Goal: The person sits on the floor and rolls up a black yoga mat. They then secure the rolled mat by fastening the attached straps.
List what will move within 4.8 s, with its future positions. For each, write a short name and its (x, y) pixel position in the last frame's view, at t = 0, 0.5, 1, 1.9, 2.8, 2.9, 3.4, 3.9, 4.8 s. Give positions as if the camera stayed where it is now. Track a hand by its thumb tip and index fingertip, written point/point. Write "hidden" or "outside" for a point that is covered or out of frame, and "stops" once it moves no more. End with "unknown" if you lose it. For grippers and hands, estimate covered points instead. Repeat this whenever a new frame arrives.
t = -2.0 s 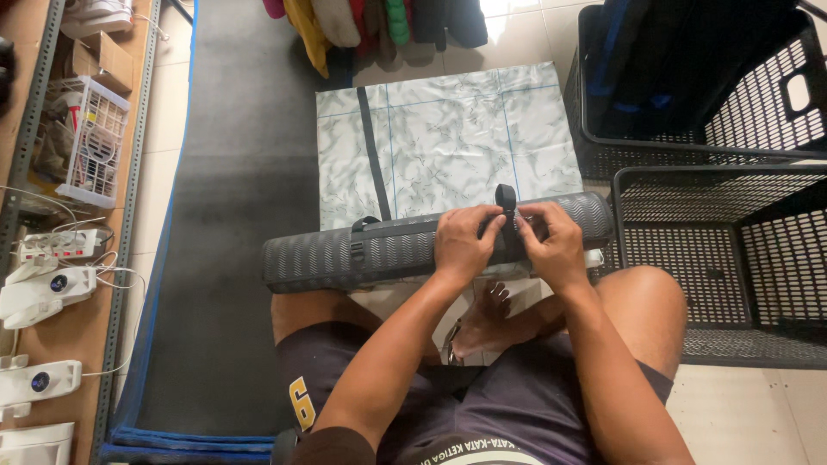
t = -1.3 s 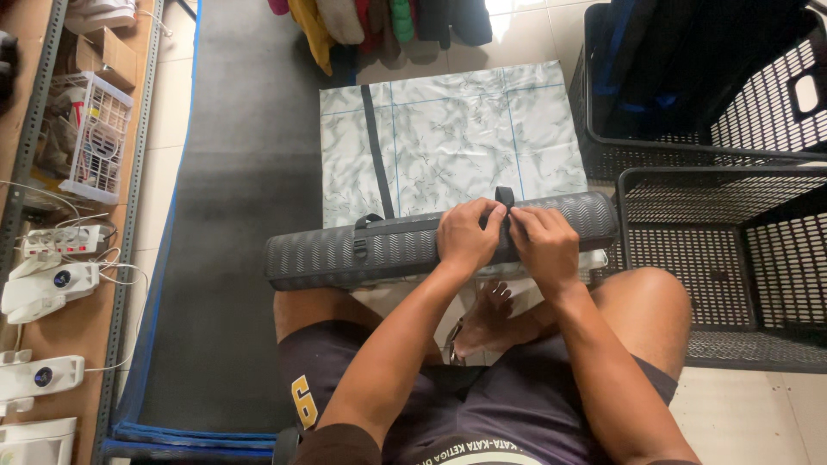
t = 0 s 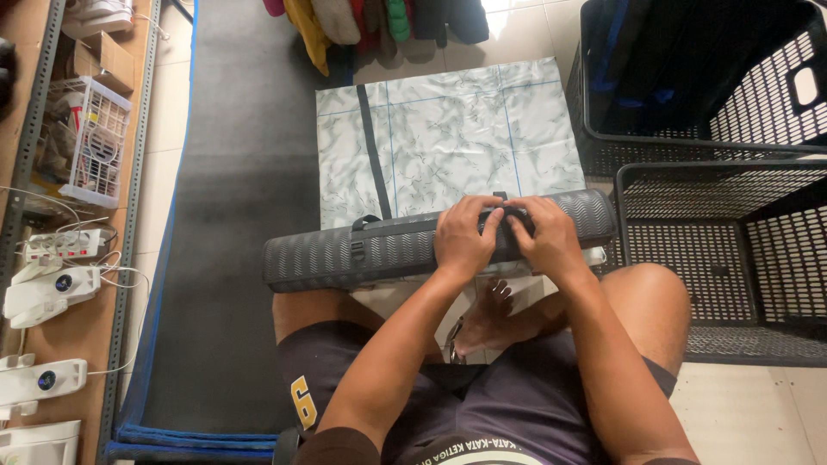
left hand: (503, 212)/(498, 206) (498, 210)/(496, 210) (499, 210)/(496, 209) (497, 237)/(496, 211) (495, 243)/(494, 211) (494, 243)/(494, 210) (497, 242)/(492, 202) (494, 245)/(495, 205) (500, 238)/(496, 198)
right hand: (510, 219)/(506, 204) (509, 220)/(505, 209) (510, 209)/(509, 209) (538, 187)/(540, 187) (534, 195)/(538, 210) (529, 209)/(538, 196) (525, 295)/(512, 294) (513, 256)/(494, 260) (531, 190)/(515, 200)

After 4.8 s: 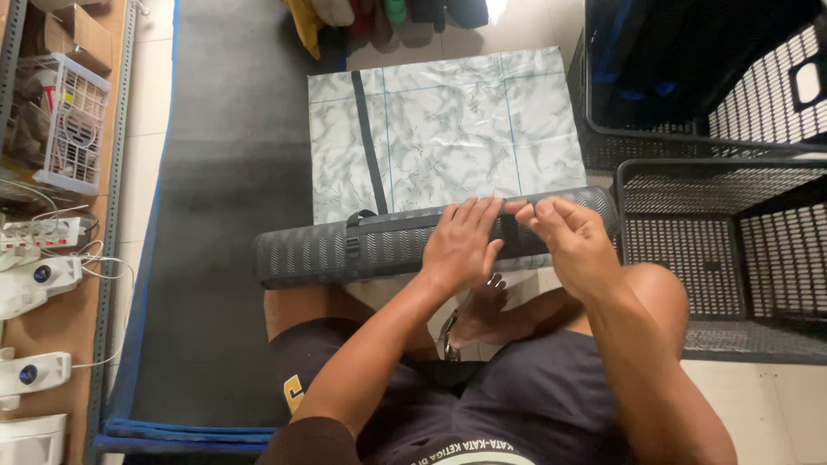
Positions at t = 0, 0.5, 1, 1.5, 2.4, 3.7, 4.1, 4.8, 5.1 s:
rolled black yoga mat with straps: (435, 238) (444, 236) (438, 228) (431, 225) (434, 228) (432, 235) (431, 239) (437, 238) (466, 232)
left hand: (502, 243)/(499, 201) (515, 244)/(498, 198) (485, 255)/(491, 195) (490, 249)/(489, 187) (497, 252)/(497, 189) (487, 257)/(495, 190) (483, 256)/(485, 192) (358, 287)/(331, 218) (391, 271)/(365, 211)
right hand: (540, 198)/(522, 207) (520, 146)/(506, 170) (527, 184)/(513, 204) (540, 273)/(521, 291) (558, 283)/(539, 300) (513, 309)/(546, 274) (474, 246)/(485, 195) (486, 267)/(486, 207) (519, 261)/(518, 198)

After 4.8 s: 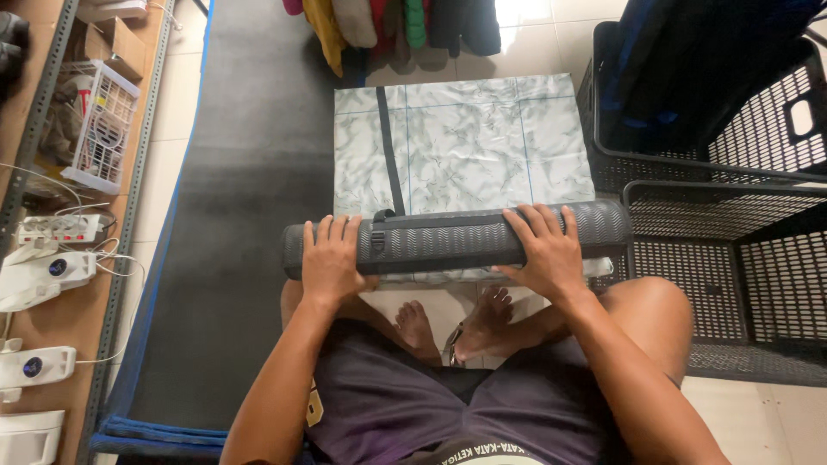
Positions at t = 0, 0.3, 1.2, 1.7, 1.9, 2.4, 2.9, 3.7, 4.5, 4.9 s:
rolled black yoga mat with straps: (456, 240) (484, 235) (485, 241) (480, 237) (479, 236) (477, 238) (480, 244) (488, 290) (487, 220) (483, 219)
left hand: (376, 285)/(357, 216) (409, 271)/(389, 211) (430, 265)/(391, 218) (411, 223)/(400, 213) (409, 223)/(401, 214) (406, 222)/(402, 212) (394, 227)/(394, 198) (395, 228)/(416, 232) (428, 281)/(422, 272) (418, 279)/(414, 273)
right hand: (501, 271)/(505, 212) (533, 266)/(536, 205) (439, 280)/(430, 215) (438, 275)/(430, 210) (435, 275)/(429, 211) (427, 276)/(414, 211) (436, 276)/(409, 223) (437, 351)/(429, 288) (450, 249)/(444, 183) (433, 247)/(417, 188)

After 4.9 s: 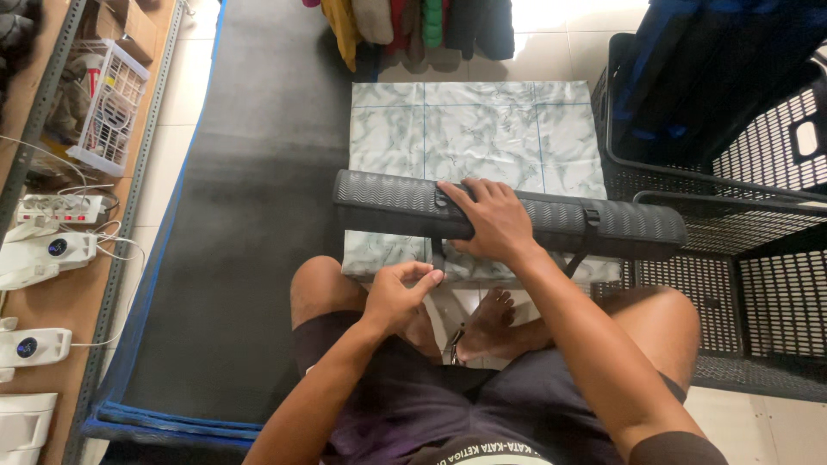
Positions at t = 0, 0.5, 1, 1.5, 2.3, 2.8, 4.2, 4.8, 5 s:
rolled black yoga mat with straps: (508, 218) (510, 227) (511, 229) (511, 230) (511, 227) (511, 221) (511, 236) stops
left hand: (441, 275)/(435, 269) (438, 241)/(436, 239) (443, 217)/(445, 218) (429, 207)/(442, 203) (423, 240)/(438, 200) (430, 223)/(438, 192) (431, 248)/(439, 216) (433, 246)/(438, 219) (434, 234)/(436, 219)
right hand: (455, 244)/(444, 184) (452, 258)/(440, 204) (442, 250)/(438, 207) (448, 236)/(453, 221) (437, 278)/(432, 279) (413, 318)/(408, 315) (458, 224)/(451, 217) (465, 194)/(463, 197) (459, 206)/(455, 216)

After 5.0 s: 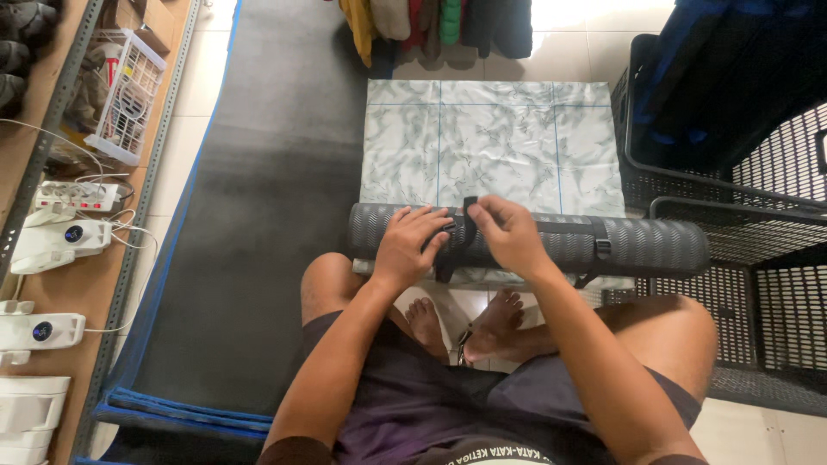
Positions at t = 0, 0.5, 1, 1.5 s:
left hand: (448, 235)/(450, 219) (444, 222)/(450, 216) (443, 225)/(452, 216) (445, 217)/(451, 219)
right hand: (474, 208)/(469, 217) (458, 231)/(465, 240) stops

